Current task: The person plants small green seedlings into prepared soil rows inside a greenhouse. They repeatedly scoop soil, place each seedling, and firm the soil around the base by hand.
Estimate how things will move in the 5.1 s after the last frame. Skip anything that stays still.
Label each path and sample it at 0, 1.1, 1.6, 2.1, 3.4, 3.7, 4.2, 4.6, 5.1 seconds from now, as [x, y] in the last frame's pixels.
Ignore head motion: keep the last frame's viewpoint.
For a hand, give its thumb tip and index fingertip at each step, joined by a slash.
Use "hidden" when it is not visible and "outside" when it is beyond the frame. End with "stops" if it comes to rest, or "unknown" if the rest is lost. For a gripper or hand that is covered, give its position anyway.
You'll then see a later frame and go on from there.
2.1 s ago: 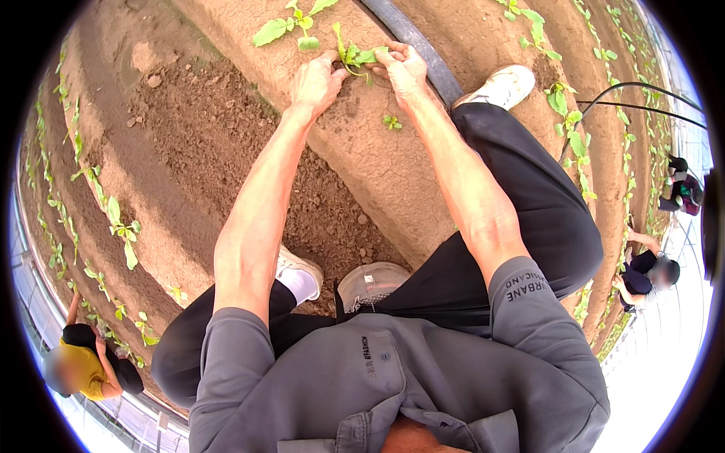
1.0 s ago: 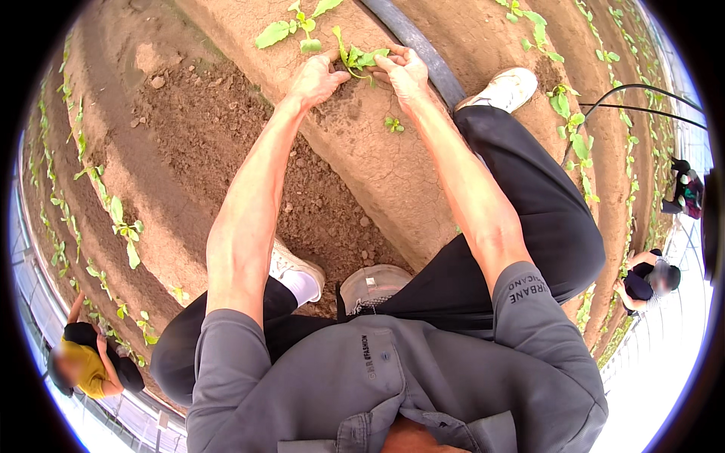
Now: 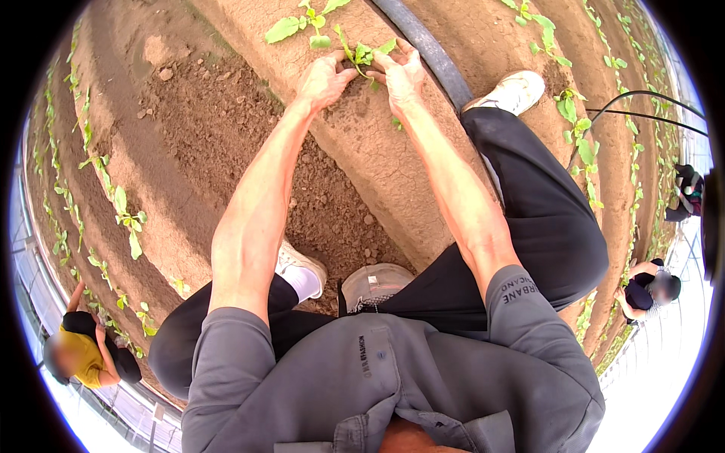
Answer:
left hand: [355, 71]/[350, 56] [349, 69]/[348, 56] [348, 67]/[344, 55] [345, 84]/[337, 66] [300, 113]/[282, 114] [234, 127]/[227, 119] [182, 177]/[175, 176] [172, 161]/[168, 147] [146, 203]/[134, 194]
right hand: [377, 52]/[398, 42] [371, 54]/[398, 41] [375, 55]/[400, 43] [416, 54]/[450, 42] [531, 122]/[538, 83] [499, 128]/[500, 91] [494, 119]/[490, 83] [516, 102]/[514, 71] unknown

